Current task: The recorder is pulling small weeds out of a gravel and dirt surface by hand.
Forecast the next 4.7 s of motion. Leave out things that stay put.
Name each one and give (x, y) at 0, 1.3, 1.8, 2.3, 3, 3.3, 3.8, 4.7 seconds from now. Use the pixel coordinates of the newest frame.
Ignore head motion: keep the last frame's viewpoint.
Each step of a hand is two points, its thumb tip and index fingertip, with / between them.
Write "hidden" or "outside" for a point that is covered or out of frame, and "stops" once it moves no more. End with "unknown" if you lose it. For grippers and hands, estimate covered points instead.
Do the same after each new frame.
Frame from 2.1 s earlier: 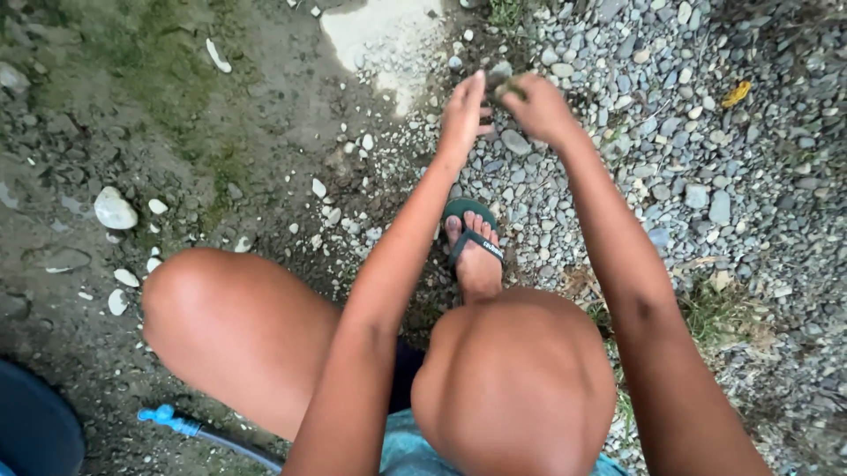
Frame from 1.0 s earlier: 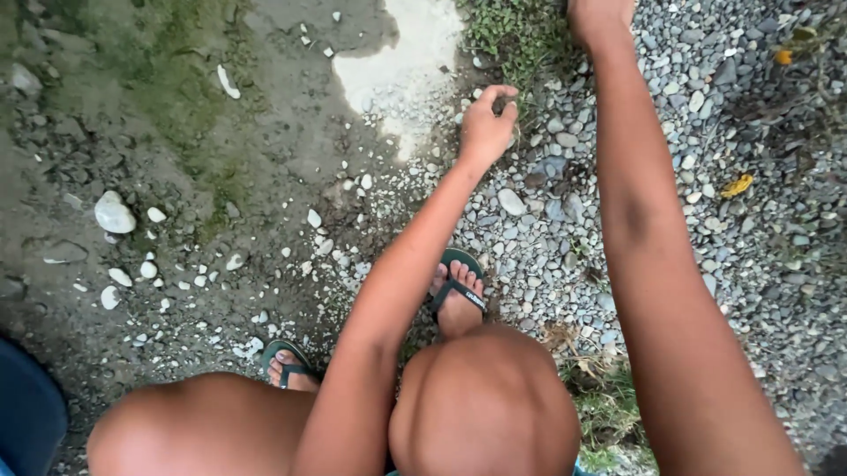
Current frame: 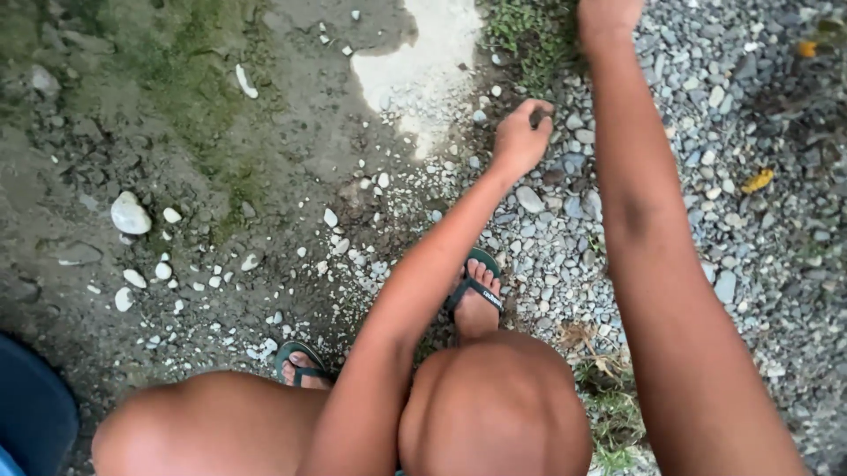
bunch of small green weeds: (537, 119) (521, 126) (512, 122) (511, 123) (508, 119) (505, 120) (491, 127) (487, 127)
left hand: (548, 118)/(546, 106) (529, 125)/(528, 111) (519, 121)/(518, 108) (518, 120)/(517, 108) (512, 104)/(512, 98) (514, 113)/(511, 105) (495, 119)/(491, 111) (498, 123)/(494, 114)
right hand: (587, 6)/(589, 6) outside outside (577, 3)/(598, 2) (551, 91)/(555, 62) (565, 27)/(602, 21) (569, 60)/(578, 60) (570, 17)/(579, 17)

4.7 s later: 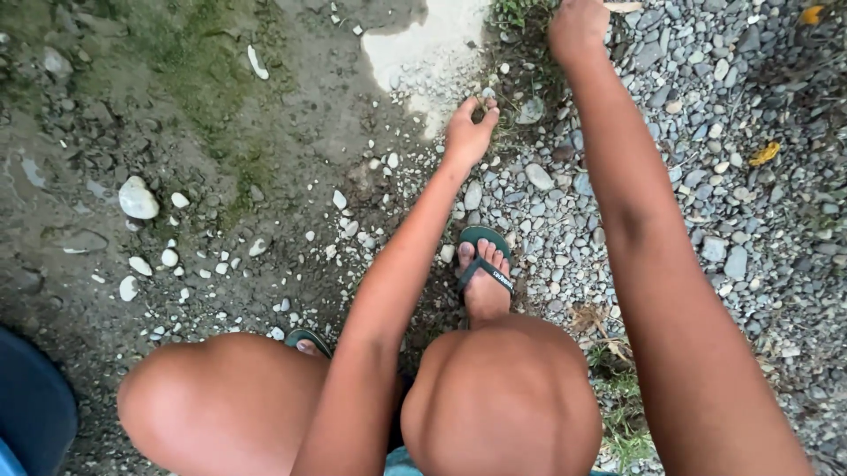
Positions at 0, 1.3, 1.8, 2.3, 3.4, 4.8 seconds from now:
left hand: (495, 111)/(491, 103) (479, 90)/(475, 87) (477, 105)/(469, 98) (489, 106)/(480, 98) (487, 112)/(478, 104) (503, 126)/(493, 117)
right hand: (562, 11)/(571, 11) (485, 103)/(485, 90) (530, 11)/(538, 16) outside/(542, 7) (564, 69)/(561, 70) (594, 48)/(602, 35)

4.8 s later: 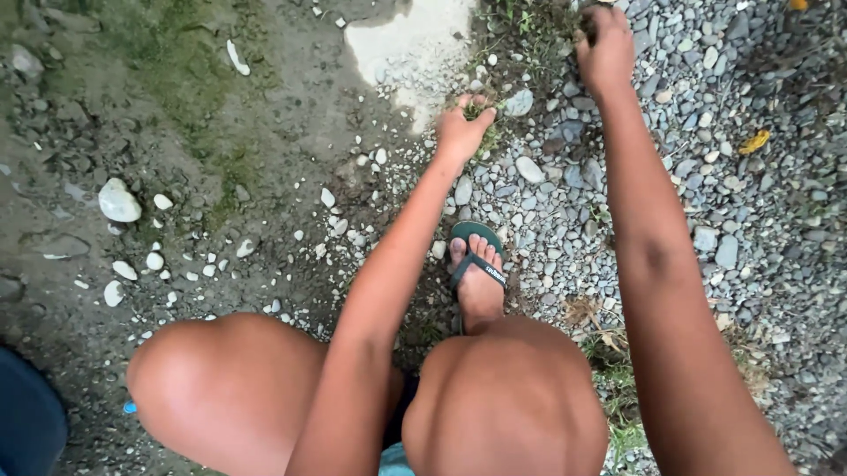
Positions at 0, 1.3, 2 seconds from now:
bunch of small green weeds: (479, 116) (469, 88) (693, 370)
left hand: (491, 113)/(481, 104) (482, 84)/(467, 74) (707, 345)/(715, 301)
right hand: (581, 32)/(589, 18) (578, 72)/(578, 82) (671, 357)/(680, 378)

